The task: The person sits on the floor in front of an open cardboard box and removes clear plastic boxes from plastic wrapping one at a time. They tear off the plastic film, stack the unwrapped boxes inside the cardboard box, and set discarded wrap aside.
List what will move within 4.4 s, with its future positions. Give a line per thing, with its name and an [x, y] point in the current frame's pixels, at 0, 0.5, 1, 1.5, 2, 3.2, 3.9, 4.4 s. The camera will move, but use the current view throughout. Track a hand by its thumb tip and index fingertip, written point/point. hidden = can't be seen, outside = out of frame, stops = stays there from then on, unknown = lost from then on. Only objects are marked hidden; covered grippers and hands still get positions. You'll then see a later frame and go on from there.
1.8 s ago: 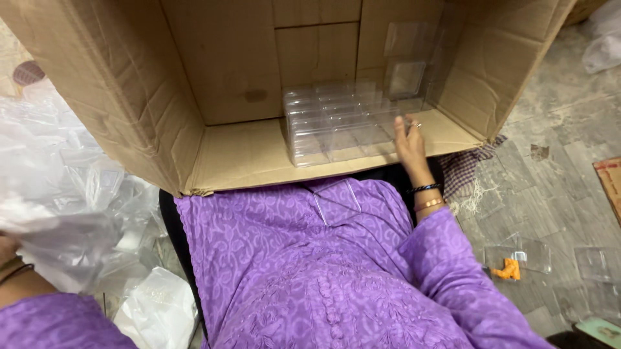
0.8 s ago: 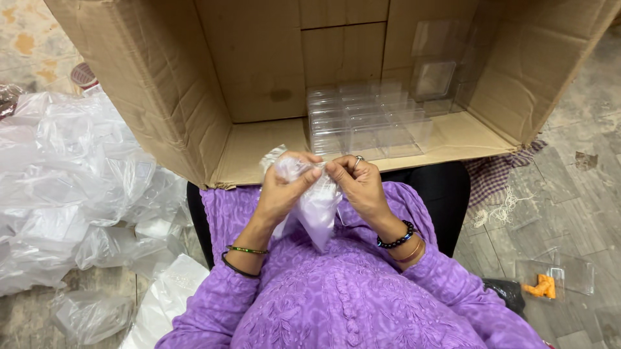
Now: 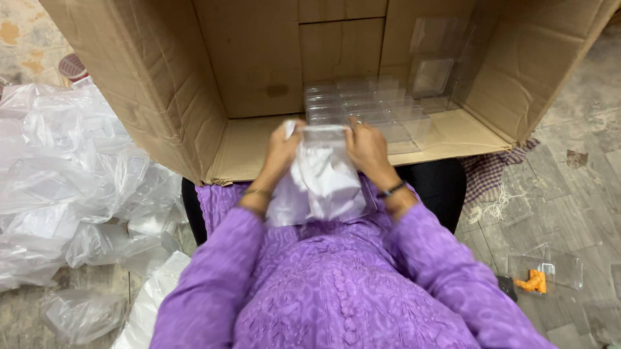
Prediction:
white wiping cloth: [309, 173] [294, 179] [292, 221] [195, 245] [68, 174] [294, 188] [279, 212] [306, 207]
thin clear plastic bag: [325, 184] [313, 189] [304, 202] [156, 173] [84, 138] hidden hidden hidden
thin clear plastic bag: hidden hidden hidden hidden hidden [323, 158] [316, 175] [328, 193]
clear plastic box: [324, 143] [321, 153] [310, 192] [102, 152] hidden hidden hidden hidden
left hand: [303, 128]/[305, 126] [299, 137]/[302, 145] [292, 177]/[304, 181] [117, 181]/[152, 170] [80, 171]/[34, 163] [294, 146]/[298, 147] [290, 170]/[293, 171] [329, 170]/[320, 180]
right hand: [345, 130]/[349, 130] [347, 140]/[347, 149] [338, 158]/[336, 160] [289, 186]/[292, 184] [299, 181]/[302, 176] [339, 187]/[339, 179] [341, 156]/[337, 152] [351, 163]/[348, 161]

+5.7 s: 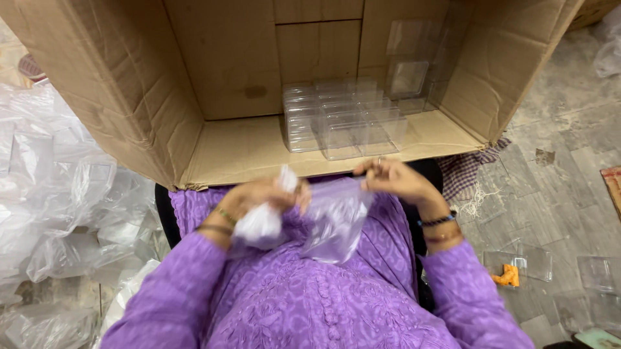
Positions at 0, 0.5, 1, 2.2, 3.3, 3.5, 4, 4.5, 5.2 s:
white wiping cloth: [264, 215] [306, 192] [283, 210] [212, 185] [272, 167] [268, 169] [274, 171] [264, 210] [296, 184]
thin clear plastic bag: [337, 218] [329, 163] [303, 167] hidden hidden hidden hidden hidden hidden
thin clear plastic bag: hidden hidden hidden hidden [305, 211] [301, 207] [304, 212] [302, 217] [315, 181]
clear plastic box: [342, 142] [340, 141] [316, 163] hidden hidden hidden hidden hidden hidden
clear plastic box: [380, 137] [380, 137] [380, 137] [326, 143] [330, 144] [330, 144] [330, 144] [330, 144] [321, 152]
left hand: [303, 196]/[309, 192] [311, 135]/[322, 133] [289, 163]/[298, 157] [168, 150]/[188, 140] [298, 166]/[290, 165] [294, 163]/[290, 174] [299, 168]/[295, 171] [286, 177]/[293, 186] [299, 143]/[303, 146]
right hand: [364, 185]/[361, 177] [363, 126]/[361, 133] [341, 150]/[335, 154] [308, 147]/[337, 114] [317, 163]/[316, 169] [319, 162]/[315, 165] [317, 163]/[317, 169] [341, 170]/[338, 168] [347, 137]/[343, 144]

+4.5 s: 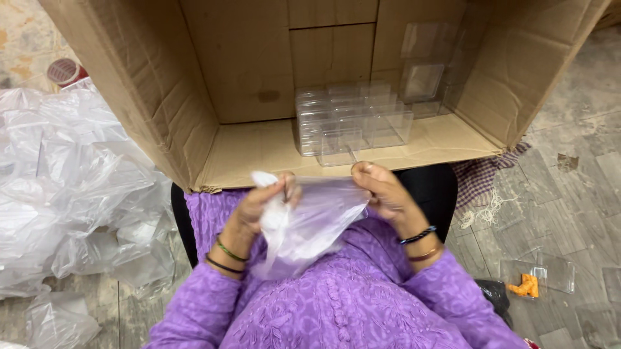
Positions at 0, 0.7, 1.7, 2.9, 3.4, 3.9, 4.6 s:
white wiping cloth: [275, 213] [307, 188] [16, 144] hidden hidden hidden [322, 163]
thin clear plastic bag: [312, 221] [326, 185] [93, 188] hidden hidden hidden hidden
stack of flat plastic bags: [125, 333] [125, 333] [125, 333] [322, 157] [311, 167] [303, 168] hidden
clear plastic box: [423, 41] [423, 41] hidden [427, 46] [419, 49] [419, 50] [345, 129]
left hand: [297, 181]/[304, 190] [310, 147]/[315, 150] [56, 134]/[32, 150] [266, 165]/[236, 138] [267, 181]/[236, 142] [284, 185]/[255, 136] [350, 180]/[316, 112]
right hand: [352, 174]/[349, 172] [358, 140]/[354, 147] [326, 161]/[329, 168] [413, 51]/[459, 31] [423, 51]/[445, 32] [400, 56]/[429, 27] [353, 156]/[375, 123]

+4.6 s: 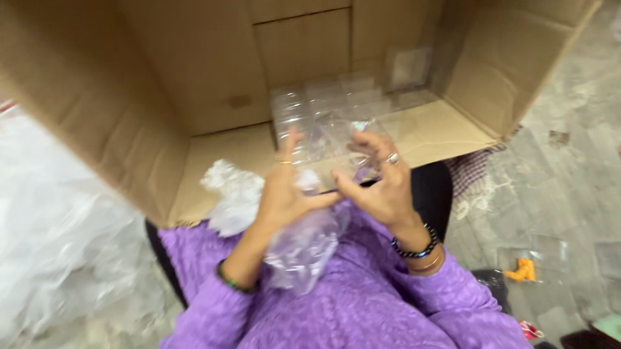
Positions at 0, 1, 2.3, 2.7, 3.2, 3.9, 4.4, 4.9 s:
white wiping cloth: [306, 182] [276, 268] [258, 267] [253, 235] [272, 253] [254, 237] [250, 235] [254, 242]
thin clear plastic bag: [296, 247] [235, 299] [211, 279] [233, 300] [225, 260] [227, 302] [229, 303] [227, 312]
clear plastic box: [328, 155] [282, 207] [282, 218] [281, 224] [282, 212] [281, 228] [287, 224] [284, 235]
left hand: [338, 197]/[292, 125] [287, 246]/[279, 177] [266, 251]/[271, 192] [291, 245]/[265, 182] [277, 200]/[277, 183] [299, 253]/[270, 191] [293, 249]/[267, 185] [299, 262]/[276, 190]
right hand: [340, 170]/[361, 133] [303, 227]/[314, 169] [309, 249]/[302, 192] [305, 251]/[304, 199] [307, 223]/[302, 188] [308, 252]/[300, 196] [307, 249]/[314, 190] [310, 261]/[310, 194]

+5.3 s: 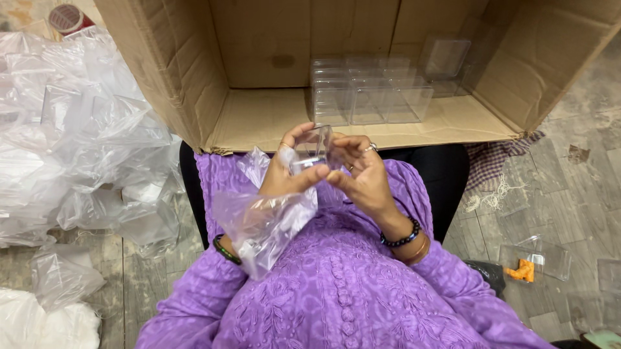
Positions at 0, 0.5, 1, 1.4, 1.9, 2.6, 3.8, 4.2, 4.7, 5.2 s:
white wiping cloth: [287, 158] [289, 168] [291, 142] [284, 151] [311, 151] [293, 151] [283, 149] [312, 149] [256, 163] [285, 166]
thin clear plastic bag: [262, 223] [270, 220] [272, 195] [259, 195] [285, 192] [286, 202] [263, 192] [279, 207] [257, 224] [276, 224]
clear plastic box: [312, 150] [314, 157] [347, 117] stops
clear plastic box: [445, 56] [445, 56] [445, 56] [439, 58] [438, 59] [393, 115] [386, 116] stops
clear plastic box: hidden hidden hidden hidden hidden hidden outside [342, 143] [294, 164] [321, 163]
left hand: [325, 172]/[312, 127] [323, 170]/[304, 138] [310, 146]/[314, 146] [306, 154]/[307, 158] [331, 156]/[330, 158] [311, 155]/[312, 154] [306, 151]/[308, 150] [324, 172]/[330, 116] [285, 170]/[271, 130] [309, 181]/[308, 133]
right hand: [332, 176]/[339, 139] [327, 195]/[333, 154] [354, 142]/[351, 118] [420, 63]/[455, 48] [420, 57]/[455, 33] [379, 130]/[410, 97] outside [358, 160]/[353, 143] [320, 205]/[334, 146] [324, 200]/[333, 147]

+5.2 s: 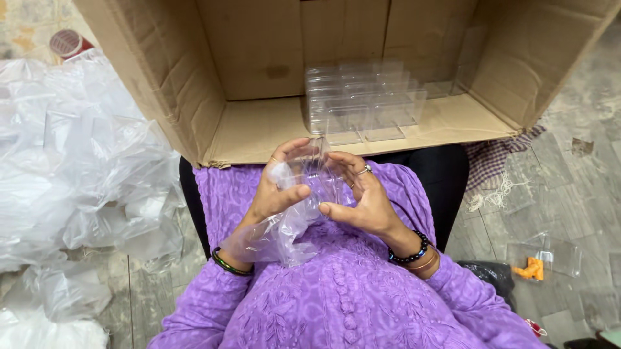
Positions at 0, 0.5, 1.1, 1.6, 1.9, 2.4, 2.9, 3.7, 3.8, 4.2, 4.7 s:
white wiping cloth: [282, 177] [283, 179] [295, 215] [293, 224] [292, 179] [298, 202] [298, 205] [305, 134] [302, 135] [280, 143] [280, 150]
thin clear plastic bag: [277, 236] [274, 240] [274, 241] [257, 233] [263, 234] [251, 223] [241, 234] [301, 185] [298, 187] [284, 193] [287, 201]
clear plastic box: [318, 173] [311, 177] [310, 173] [314, 187] [319, 173] [317, 174] [328, 184] [407, 119] [407, 118] [421, 104] [421, 104]
clear plastic box: [466, 50] [466, 50] [466, 50] [466, 50] [466, 50] [466, 50] [466, 50] [466, 50] [466, 50] [470, 38] [471, 37]
left hand: [307, 191]/[304, 142] [316, 202]/[307, 146] [313, 190]/[304, 145] [302, 172]/[319, 150] [330, 196]/[317, 143] [307, 161]/[309, 140] [307, 177]/[317, 148] [307, 149]/[305, 145] [304, 148]/[303, 145] [291, 152]/[293, 139] [293, 156]/[293, 148]
right hand: [323, 209]/[329, 155] [326, 213]/[333, 158] [322, 209]/[326, 162] [334, 216]/[336, 172] [342, 203]/[343, 161] [346, 179]/[337, 156] [347, 188]/[335, 164] [409, 132]/[423, 119] [410, 131]/[424, 118] [453, 52]/[495, 51] [454, 53]/[491, 44]

